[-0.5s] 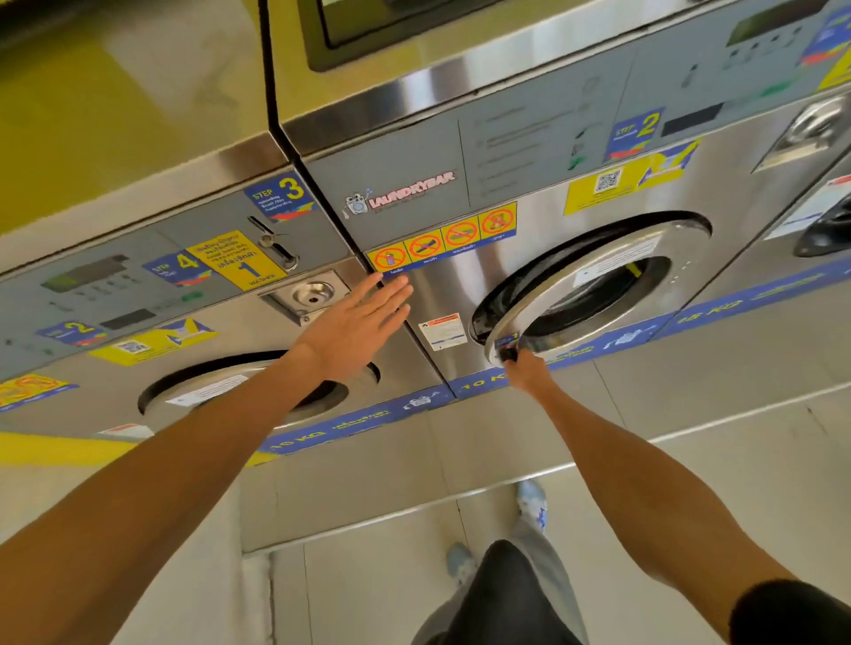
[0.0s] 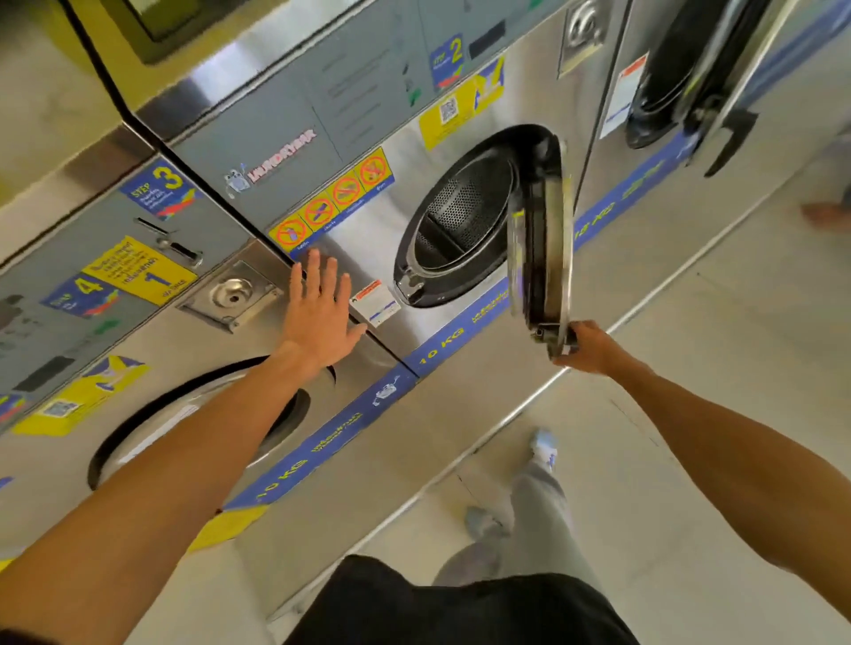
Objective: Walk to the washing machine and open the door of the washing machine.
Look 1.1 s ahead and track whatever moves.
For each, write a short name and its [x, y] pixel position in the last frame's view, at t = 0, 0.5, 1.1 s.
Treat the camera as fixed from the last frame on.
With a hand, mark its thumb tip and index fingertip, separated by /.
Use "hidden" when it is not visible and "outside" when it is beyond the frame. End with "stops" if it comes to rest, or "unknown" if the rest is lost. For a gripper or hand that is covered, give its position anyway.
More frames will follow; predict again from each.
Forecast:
round steel and glass washing machine door: [545, 246] [624, 231] [636, 225]
left hand: [364, 323]/[338, 271] [396, 308]/[365, 258] [447, 307]/[412, 272]
right hand: [551, 362]/[566, 343] [682, 313]/[693, 300] [719, 300]/[719, 298]

